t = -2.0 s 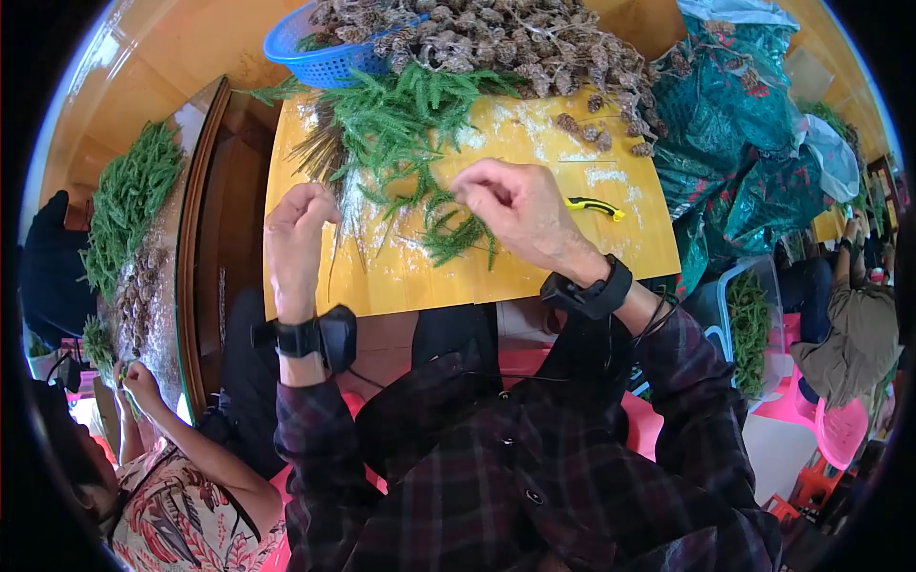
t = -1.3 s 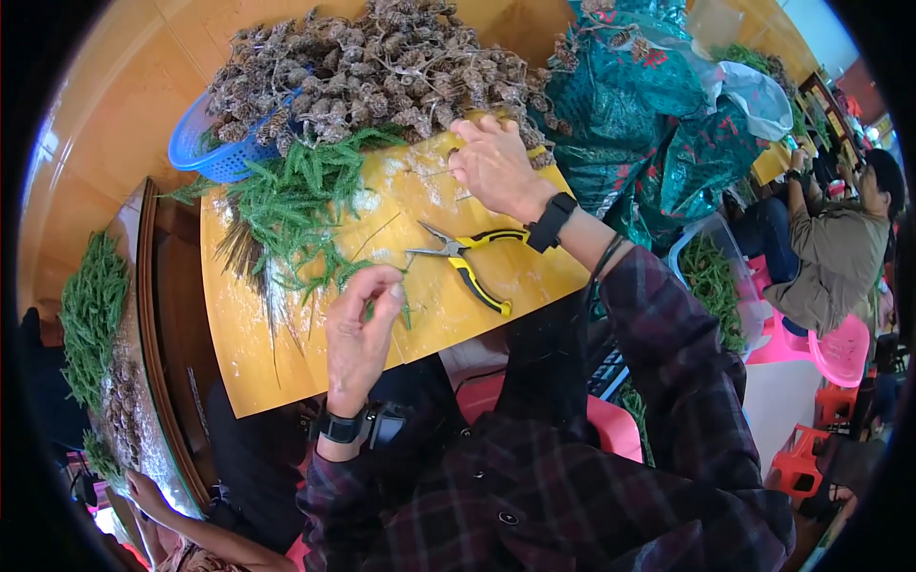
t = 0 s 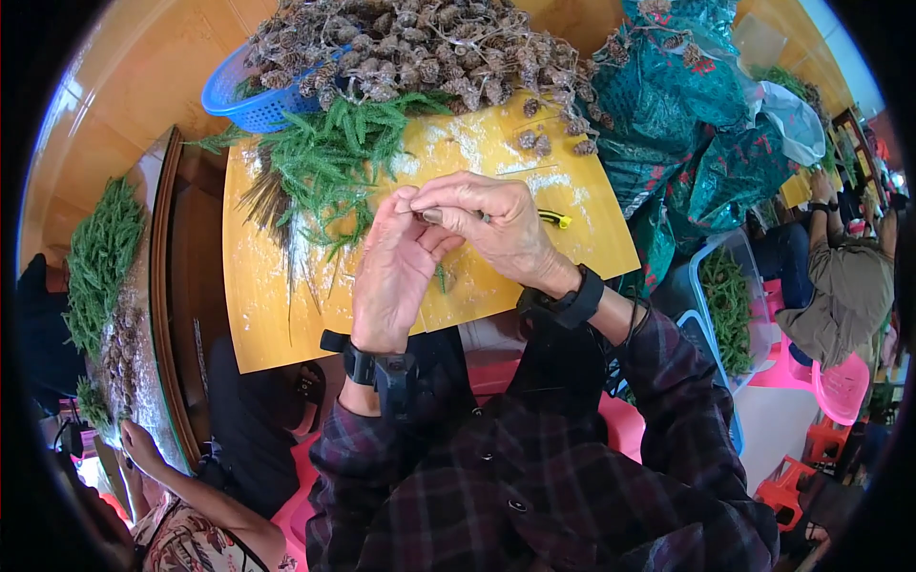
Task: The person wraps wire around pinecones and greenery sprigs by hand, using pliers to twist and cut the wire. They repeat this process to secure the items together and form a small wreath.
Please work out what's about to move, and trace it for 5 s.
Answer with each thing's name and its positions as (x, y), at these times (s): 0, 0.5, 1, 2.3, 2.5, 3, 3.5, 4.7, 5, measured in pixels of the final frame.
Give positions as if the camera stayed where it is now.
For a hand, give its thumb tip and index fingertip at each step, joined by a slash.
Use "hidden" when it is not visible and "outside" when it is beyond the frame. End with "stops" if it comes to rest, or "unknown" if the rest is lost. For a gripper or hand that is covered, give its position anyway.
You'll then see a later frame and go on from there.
small brown pinecone: hidden (411, 233) (410, 235) (401, 254) (398, 248) (405, 250) (409, 253) (418, 255) (427, 270)
thin piece of wire: hidden (443, 223) (427, 243) (434, 236) (411, 222) (401, 229) (392, 236) (420, 249) (426, 252)
left hand: (399, 206)/(413, 189) (381, 234)/(395, 213) (402, 243)/(409, 225) (405, 256)/(402, 236) (391, 252)/(387, 224) (395, 257)/(393, 216) (398, 261)/(399, 218) (408, 254)/(417, 238) (419, 268)/(435, 254)
right hand: (436, 217)/(419, 205) (460, 225)/(441, 216) (441, 255)/(427, 238) (436, 260)/(439, 258) (438, 250)/(442, 253) (432, 256)/(432, 283) (429, 261)/(434, 281) (420, 294)/(425, 253) (427, 291)/(412, 246)

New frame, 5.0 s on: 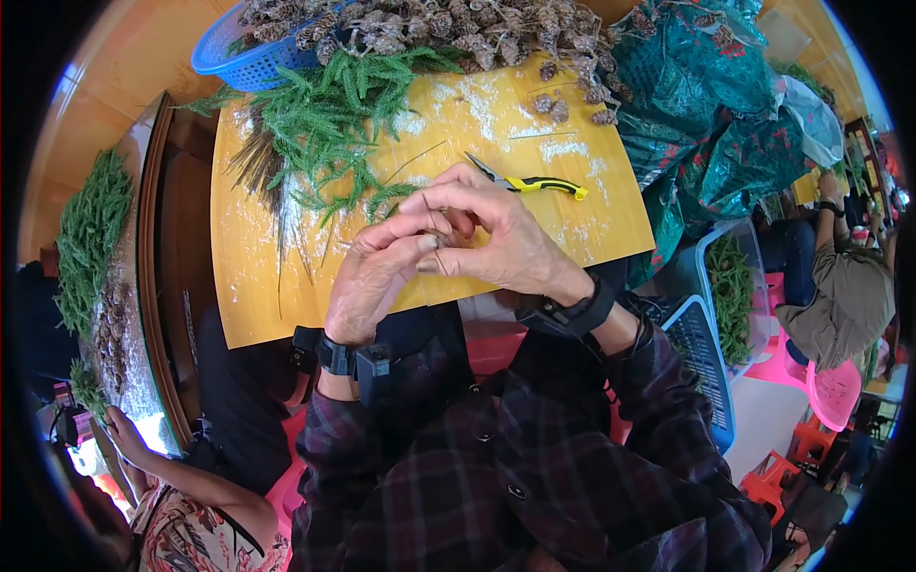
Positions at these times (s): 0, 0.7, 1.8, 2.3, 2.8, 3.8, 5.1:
small brown pinecone: (431, 239) (434, 238) (433, 222) (436, 227) (444, 225) (440, 226) (445, 249)
thin piece of wire: (431, 219) hidden (445, 190) (444, 187) (442, 187) (439, 185) (442, 233)
left hand: (422, 236)/(440, 221) (419, 229)/(447, 213) (437, 222)/(453, 206) (437, 226)/(452, 215) (438, 228)/(456, 220) (441, 227)/(456, 227) (431, 242)/(465, 238)
right hand: (430, 262)/(415, 211) (442, 218)/(438, 213) (456, 205)/(454, 202) (453, 216)/(456, 215) (434, 197)/(435, 198) (440, 197)/(432, 204) (457, 236)/(454, 230)

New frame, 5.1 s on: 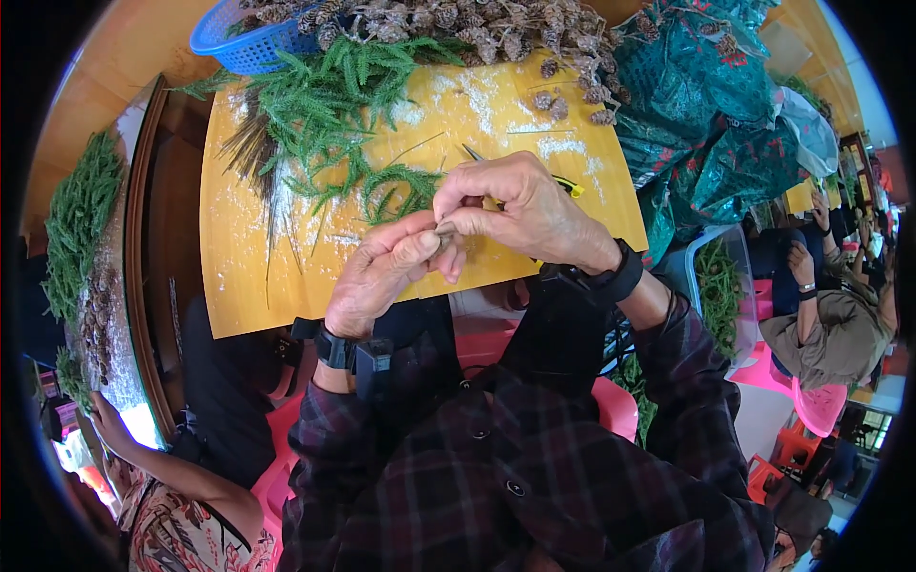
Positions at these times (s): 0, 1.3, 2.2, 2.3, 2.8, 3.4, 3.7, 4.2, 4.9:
small brown pinecone: (441, 240) (458, 213) (444, 248) (449, 249) (400, 267) (395, 250) (431, 207) (469, 172) (476, 226)
thin piece of wire: (438, 225) (449, 194) (430, 218) (427, 222) (416, 236) (438, 187) (448, 166) stops
left hand: (427, 232)/(461, 231) (461, 224)/(456, 211) (433, 224)/(436, 219) (436, 219)/(437, 206) (392, 244)/(406, 231) (371, 228)/(399, 223) (413, 187)/(429, 171) (479, 171)/(463, 121) (452, 191)/(448, 205)
right hand: (453, 228)/(451, 222) (468, 173)/(458, 173) (455, 233)/(462, 235) (467, 231)/(473, 238) (461, 136)/(447, 159) (396, 150)/(392, 154) (474, 139)/(460, 149) (488, 150)/(460, 157) (474, 207)/(468, 214)

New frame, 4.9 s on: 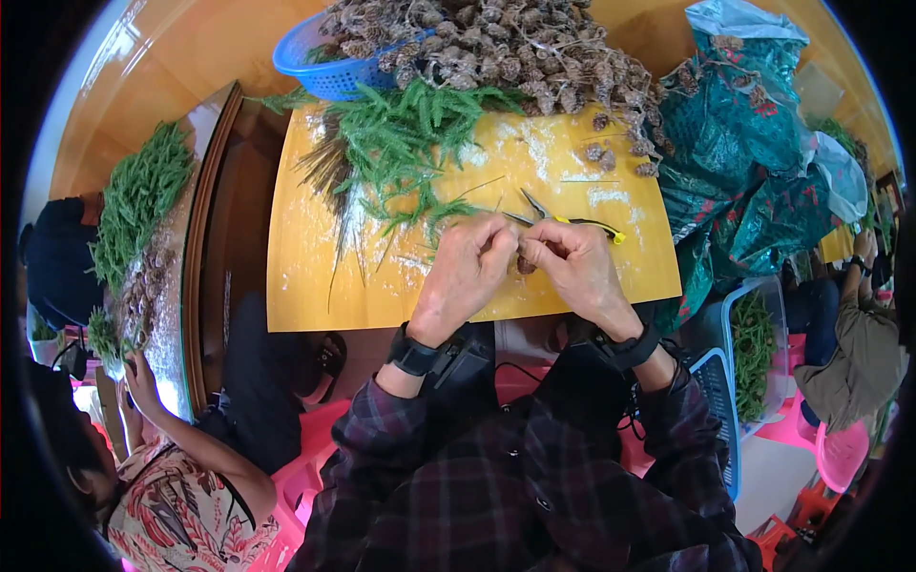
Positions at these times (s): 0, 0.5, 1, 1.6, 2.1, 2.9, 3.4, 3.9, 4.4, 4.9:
small brown pinecone: (525, 262) (509, 252) (505, 254) hidden hidden hidden hidden hidden (460, 259) (515, 257)
thin piece of wire: (502, 209) (499, 209) (496, 210) (467, 263) hidden hidden hidden (489, 284) (506, 260) (520, 241)
left hand: (507, 229)/(503, 241) (489, 218)/(490, 242) (488, 217)/(469, 236) (349, 205)/(349, 198) (360, 212)/(360, 200) (483, 258)/(479, 227) (446, 274)/(454, 254) (491, 317)/(505, 287) (470, 266)/(448, 218) (430, 253)/(415, 225)
right hand: (525, 245)/(519, 251) (517, 235)/(506, 252) (507, 243)/(512, 248) (486, 264)/(481, 266) (486, 262)/(482, 262) (485, 247)/(474, 234) (440, 172)/(427, 158) (417, 209)/(406, 208) (480, 250)/(465, 243) (526, 243)/(512, 241)

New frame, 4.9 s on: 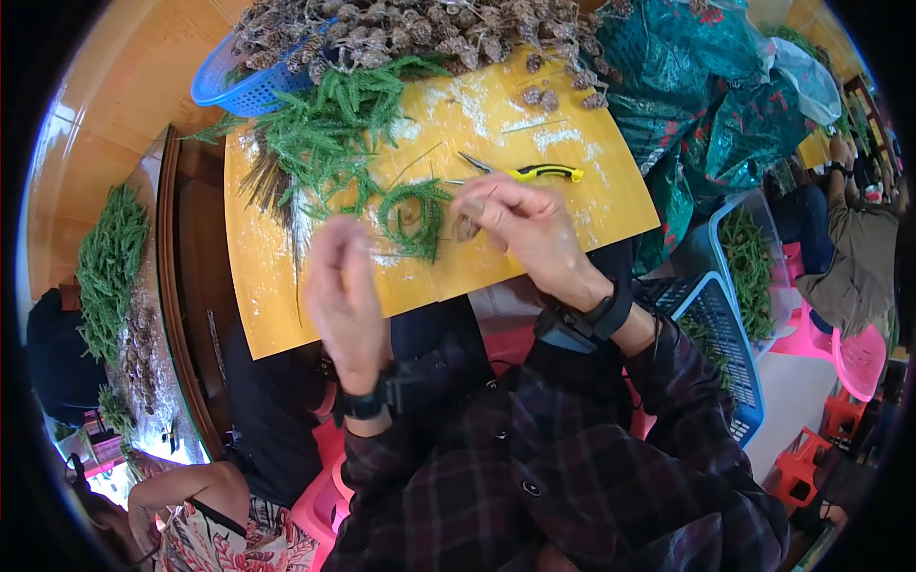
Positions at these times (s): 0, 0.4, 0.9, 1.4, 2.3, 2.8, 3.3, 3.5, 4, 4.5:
small brown pinecone: (465, 226) (473, 219) (465, 256) (494, 226) (491, 225) (486, 236) (499, 226) (495, 230) (481, 249) (476, 258)
small green sprig wreath: (412, 217) (412, 223) (402, 217) (448, 205) (422, 213) (439, 221) (444, 218) (445, 219) (439, 225) (432, 226)
thin piece of wire: (466, 208) (476, 191) (461, 227) hidden hidden hidden hidden hidden hidden hidden
left hand: (377, 244)/(356, 218) (382, 225)/(370, 205) (367, 206)/(353, 183) (365, 198)/(387, 185) (402, 210)/(393, 187) (431, 222)/(416, 187) (428, 226)/(425, 198) (433, 235)/(427, 196) (426, 223)/(417, 204) (421, 231)/(420, 211)
right hand: (473, 208)/(458, 209) (486, 196)/(469, 201) (472, 224)/(458, 235) (514, 189)/(498, 203) (511, 205)/(488, 203) (505, 203)/(486, 208) (518, 198)/(503, 205) (517, 199)/(502, 205) (499, 216)/(481, 221) (486, 237)/(473, 243)

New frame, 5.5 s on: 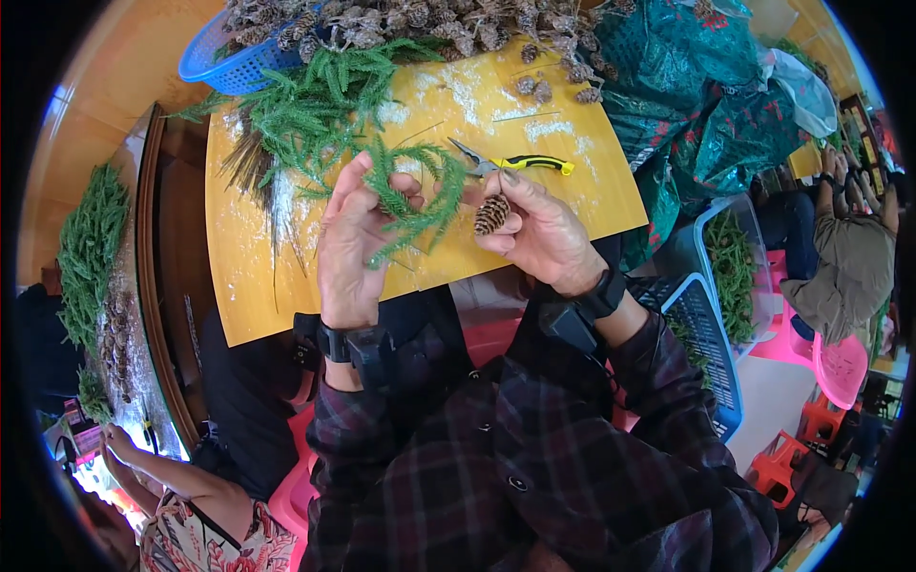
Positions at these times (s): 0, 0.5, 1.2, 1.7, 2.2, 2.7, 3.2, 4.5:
small brown pinecone: (491, 214) (477, 238) (460, 264) (460, 247) (454, 226) (451, 231) stops
small green sprig wreath: (412, 197) (403, 196) (426, 224) (422, 221) (423, 211) (426, 210) (429, 219) (440, 245)
thin piece of wire: (499, 184) (483, 189) (425, 173) (419, 180) (423, 171) (421, 173) stops
left hand: (370, 188)/(376, 156) (370, 193)/(371, 170) (406, 221)/(415, 183) (406, 225)/(403, 201) (396, 213)/(394, 192) (406, 217)/(406, 197) (408, 218)/(407, 197) (427, 234)/(424, 212)
right hand: (509, 173)/(493, 186) (496, 188)/(478, 207) (467, 234)/(454, 239) (469, 218)/(456, 224) (454, 204)/(451, 196) (453, 206)/(453, 200) (451, 209)/(453, 206) (435, 203)/(433, 200)

